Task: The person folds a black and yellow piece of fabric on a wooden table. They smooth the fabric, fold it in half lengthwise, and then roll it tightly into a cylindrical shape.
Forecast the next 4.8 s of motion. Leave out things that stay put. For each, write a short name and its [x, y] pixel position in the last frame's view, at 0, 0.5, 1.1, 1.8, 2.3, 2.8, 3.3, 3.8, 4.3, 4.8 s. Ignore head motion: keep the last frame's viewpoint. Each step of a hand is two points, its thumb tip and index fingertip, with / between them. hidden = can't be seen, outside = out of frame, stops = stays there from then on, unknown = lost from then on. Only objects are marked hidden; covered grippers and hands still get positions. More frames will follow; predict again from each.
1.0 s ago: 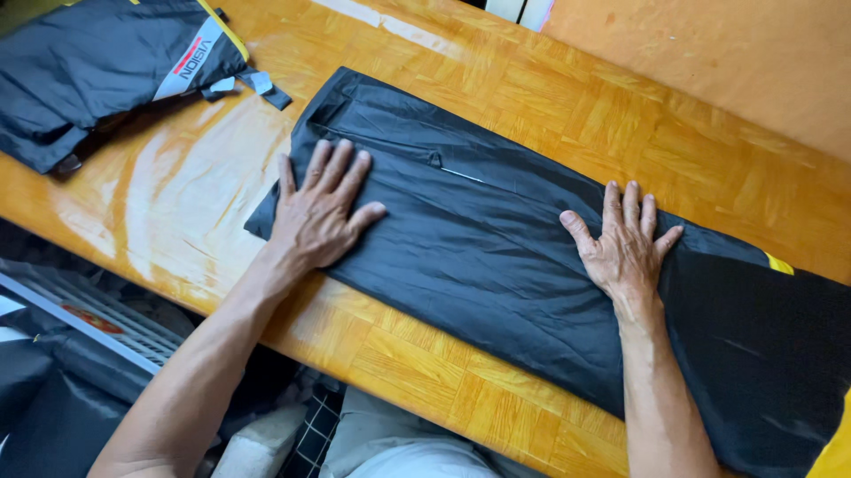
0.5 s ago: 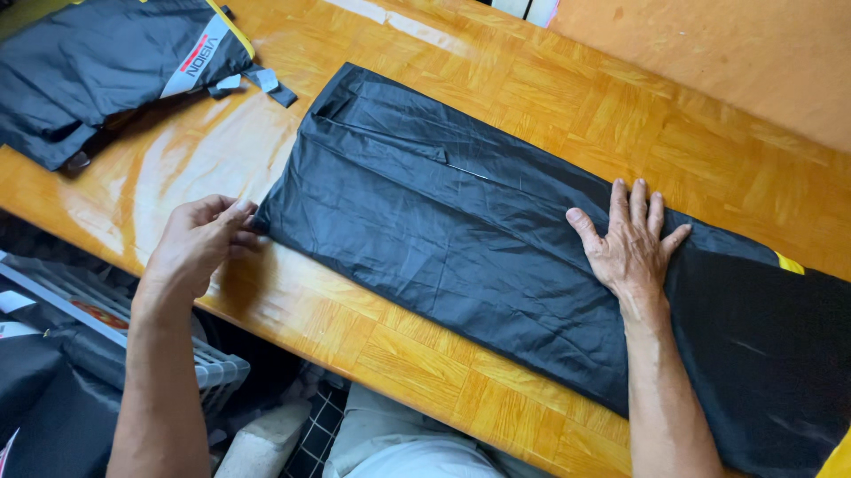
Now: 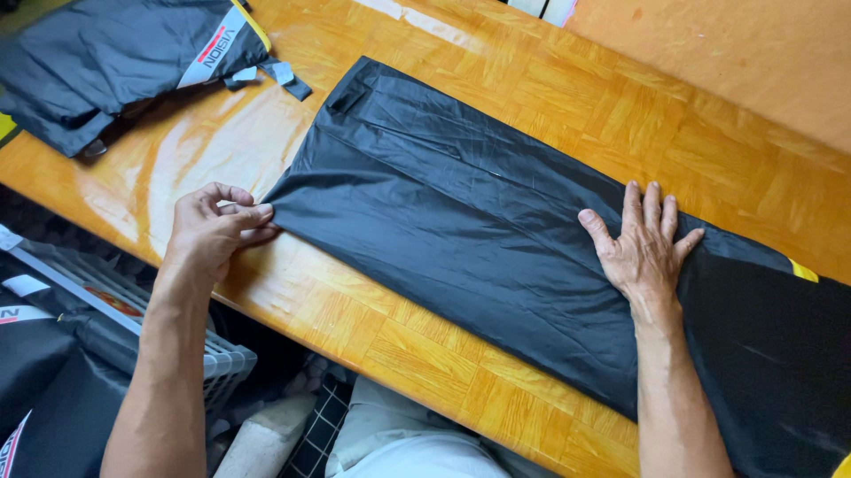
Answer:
black and yellow fabric garment: [594, 275] [591, 280] [560, 269] [554, 263] [539, 303] [532, 302] [526, 299] [506, 294] stops
left hand: [267, 212]/[243, 203] [343, 185]/[344, 166] [576, 325]/[581, 280] [579, 344]/[577, 277] [573, 372]/[563, 313] [548, 357]/[530, 298] [527, 364]/[511, 286] [508, 367]/[498, 290] [387, 250]/[368, 199] [187, 138]/[226, 122]
right hand: [585, 214]/[633, 186] [589, 212]/[634, 188] [607, 201]/[634, 184] [614, 232]/[618, 217] [580, 341]/[569, 319] [573, 360]/[562, 307] [556, 262]/[564, 244] [499, 291]/[528, 240] [481, 309]/[524, 242] [472, 322]/[520, 241]

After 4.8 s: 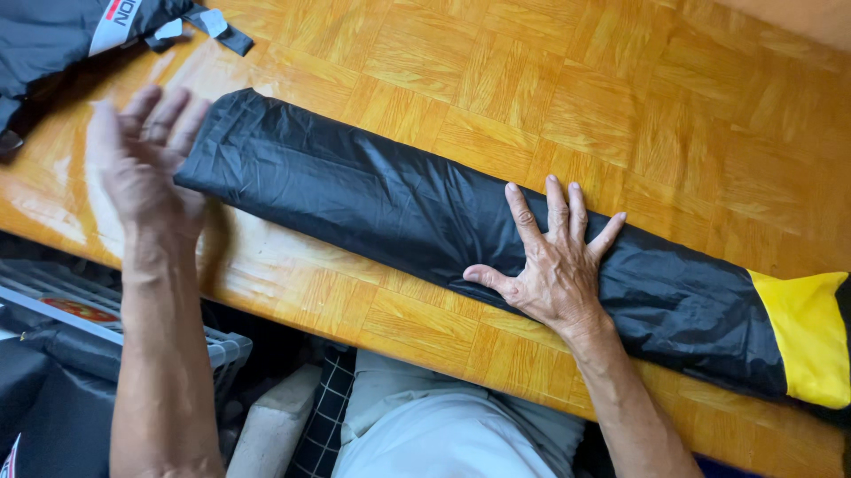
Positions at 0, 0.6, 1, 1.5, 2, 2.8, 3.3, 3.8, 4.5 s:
black and yellow fabric garment: [503, 246] [505, 248] [498, 245] [501, 244] [496, 244] [508, 245] [527, 253] [525, 252] [544, 258]
left hand: [105, 115]/[152, 90] [462, 239]/[440, 152] [434, 235]/[406, 146] [403, 199]/[394, 144] [377, 213]/[345, 123] [487, 253]/[478, 164] [518, 285]/[534, 211] [548, 281]/[557, 215] [595, 304]/[617, 245]
right hand: [466, 278]/[507, 187] [468, 278]/[509, 191] [469, 278]/[508, 188] [403, 231]/[416, 168] [395, 241]/[418, 167] [507, 280]/[564, 205] [640, 298]/[711, 250] [639, 299]/[712, 251] [612, 283]/[671, 227]

